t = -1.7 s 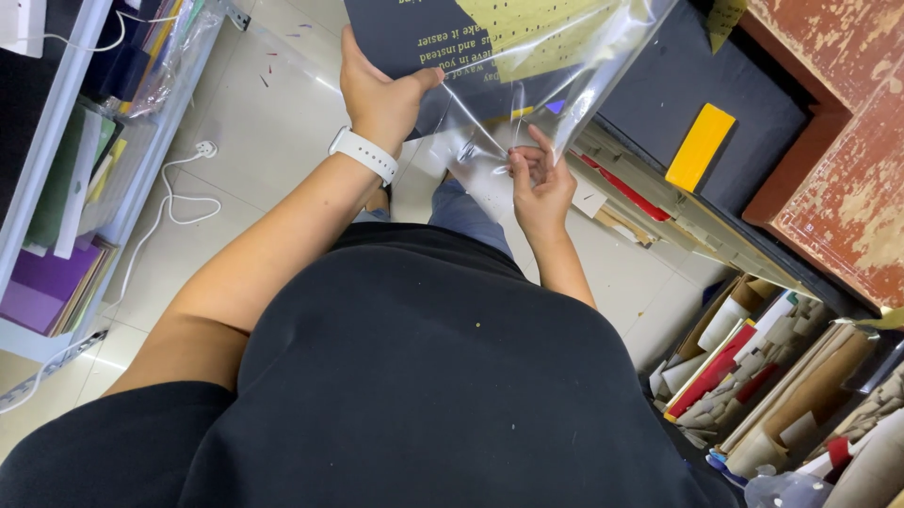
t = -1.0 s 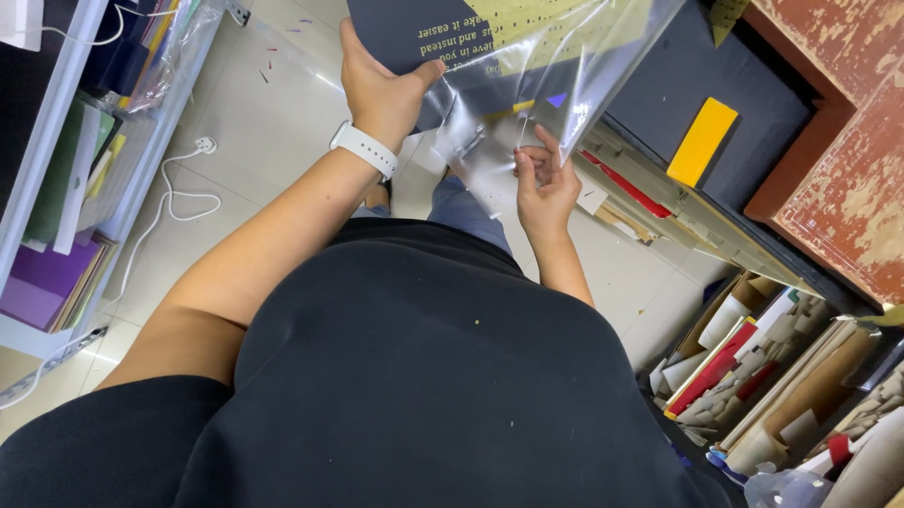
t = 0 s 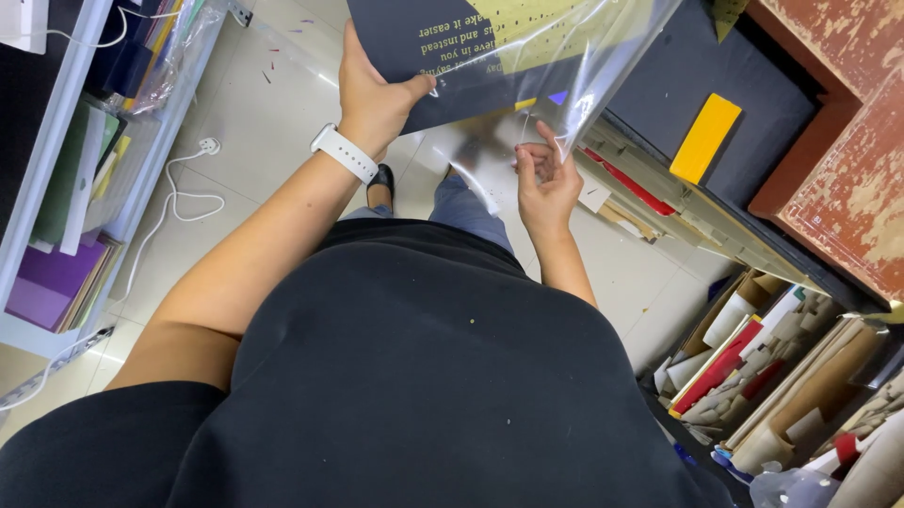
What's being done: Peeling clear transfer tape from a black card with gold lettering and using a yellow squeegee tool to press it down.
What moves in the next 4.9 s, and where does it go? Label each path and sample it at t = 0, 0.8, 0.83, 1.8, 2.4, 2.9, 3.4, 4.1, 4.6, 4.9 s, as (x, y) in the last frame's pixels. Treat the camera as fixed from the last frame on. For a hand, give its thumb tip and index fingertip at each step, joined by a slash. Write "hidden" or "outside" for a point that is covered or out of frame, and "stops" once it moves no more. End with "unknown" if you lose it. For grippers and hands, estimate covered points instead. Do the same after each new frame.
left hand: (432, 77)/(387, 17) (432, 77)/(381, 17) (432, 77)/(380, 17) (433, 80)/(388, 17) (433, 83)/(387, 20) (433, 85)/(420, 53) (430, 87)/(434, 84) (433, 87)/(430, 87) (442, 115)/(431, 87) (435, 119)/(434, 83)

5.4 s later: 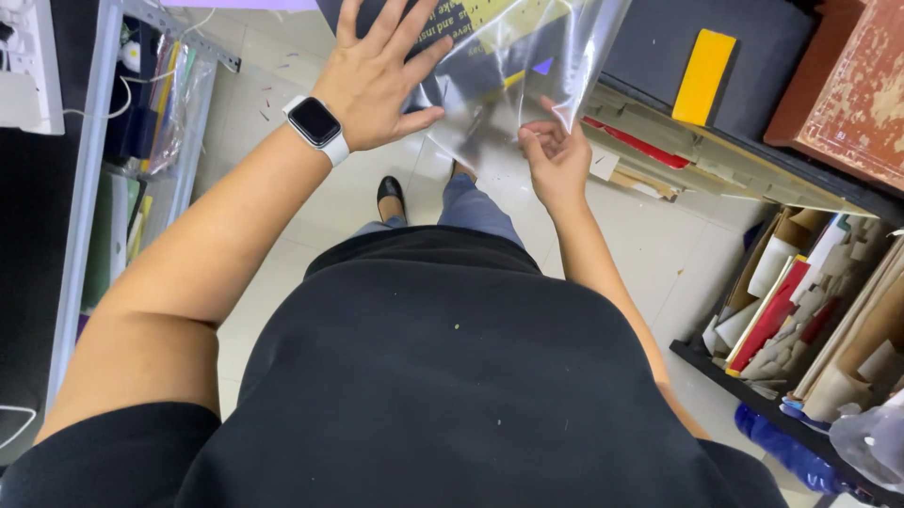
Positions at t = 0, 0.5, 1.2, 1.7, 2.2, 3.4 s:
left hand: (445, 111)/(448, 39) (436, 115)/(449, 36) (430, 120)/(449, 39) (426, 124)/(449, 39) (427, 121)/(442, 22) (430, 115)/(449, 40)

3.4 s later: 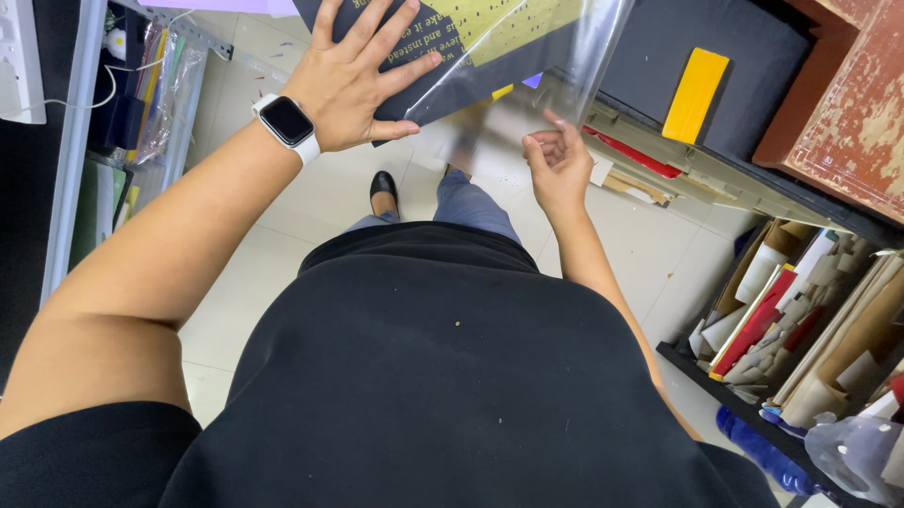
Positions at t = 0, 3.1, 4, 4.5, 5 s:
black card with gold lettering: (445, 34) hidden outside outside outside
clear transfer tape sheet: (514, 87) (530, 95) (537, 97) (548, 95) (562, 91)
right hand: (527, 139)/(545, 114) (547, 146)/(556, 161) (557, 151)/(566, 166) (569, 155)/(580, 170) (579, 158)/(588, 173)

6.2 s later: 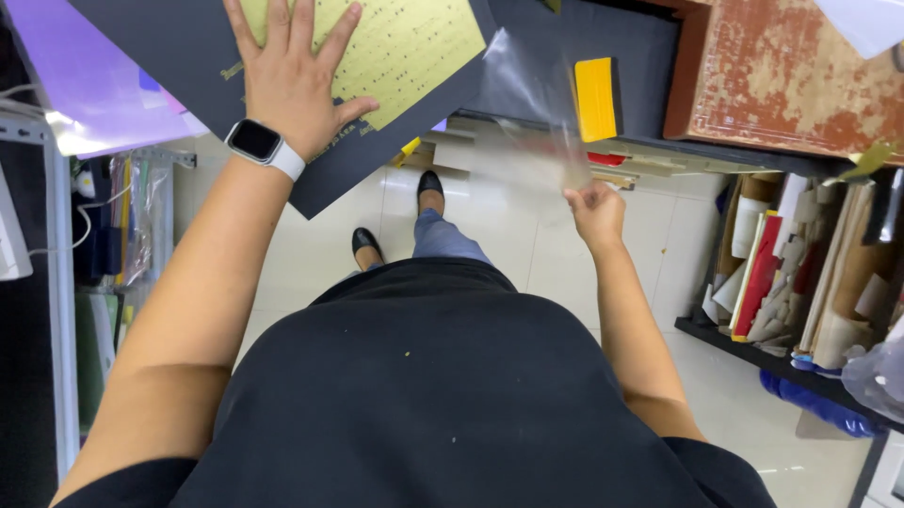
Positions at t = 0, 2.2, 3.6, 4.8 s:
black card with gold lettering: (311, 59) (368, 29) stops
clear transfer tape sheet: (531, 120) outside outside outside
left hand: (383, 102)/outside outside outside outside
right hand: (563, 190)/(579, 206) outside outside outside

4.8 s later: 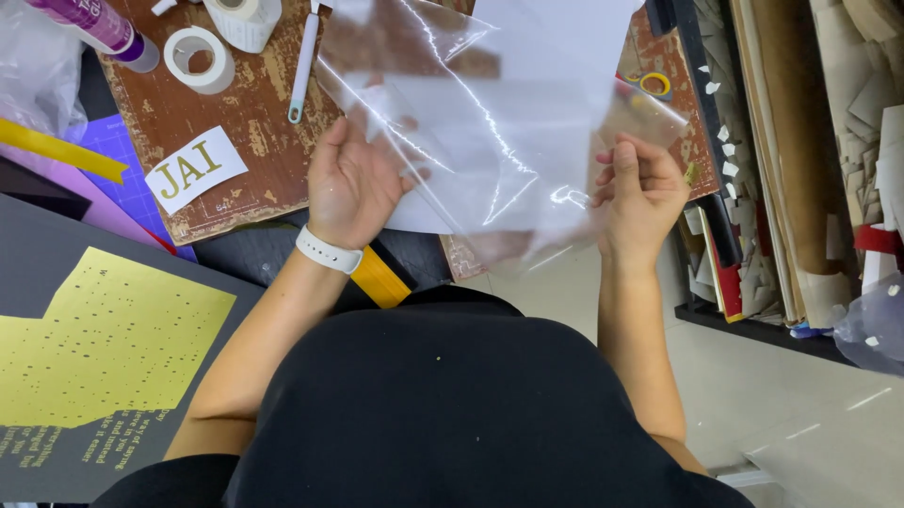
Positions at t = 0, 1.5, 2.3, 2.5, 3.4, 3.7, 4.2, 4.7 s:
clear transfer tape sheet: (494, 127) (538, 126) (534, 152) (507, 136) (455, 124) (457, 130) (453, 135) (457, 143)
left hand: (335, 117)/(372, 99) (379, 163)/(370, 175) (356, 158)/(360, 164) (341, 123)/(359, 137) (338, 120)/(363, 134) (339, 117)/(362, 142) (341, 120)/(362, 145) (379, 183)/(358, 115)
right hand: (624, 145)/(620, 138) (708, 133)/(686, 119) (644, 154)/(758, 63) (681, 129)/(686, 115) (564, 124)/(566, 110) (563, 125)/(564, 110) (560, 131)/(563, 114) (534, 167)/(585, 104)

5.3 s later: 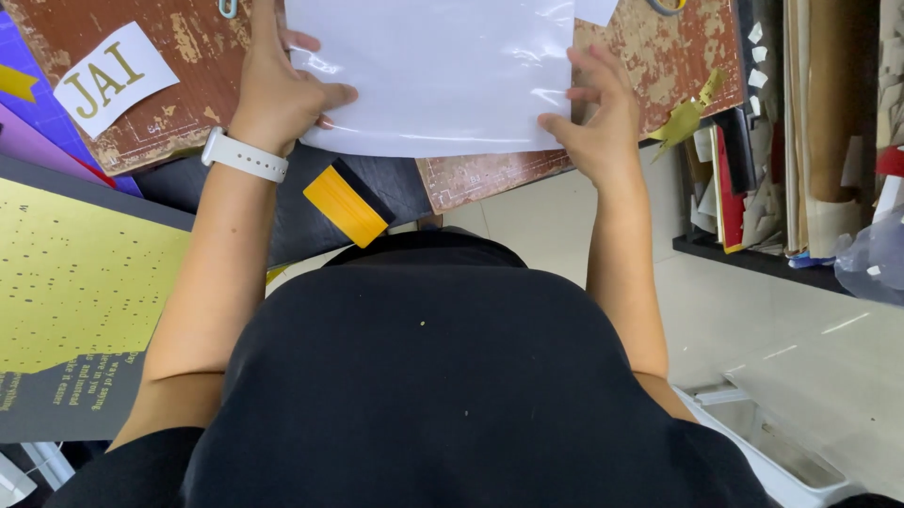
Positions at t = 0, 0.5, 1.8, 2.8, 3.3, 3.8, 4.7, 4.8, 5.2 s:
black card with gold lettering: (64, 296) (64, 296) (64, 296) (84, 298) (24, 309) (36, 281) (62, 291) (83, 285) (94, 283)
clear transfer tape sheet: (431, 63) (423, 54) outside outside stops
white rectangular backing sheet: (431, 68) (431, 68) outside outside stops
yellow squeegee: (347, 205) (347, 205) (347, 205) (347, 205) (347, 205) (347, 205) (348, 203) (345, 191) (164, 169)
left hand: (351, 90)/outside (441, 55)/outside (191, 231)/(117, 210) outside/(23, 392) outside (25, 411)/(7, 390) (45, 414)/(29, 392) (66, 408)/(44, 381) (96, 405)/(74, 365)
right hand: (544, 118)/(570, 53) (444, 40)/outside outside (33, 347)/outside (109, 472)/(13, 471) outside (336, 234)/(309, 160) (338, 216)/(312, 146) (136, 187)/(108, 124)

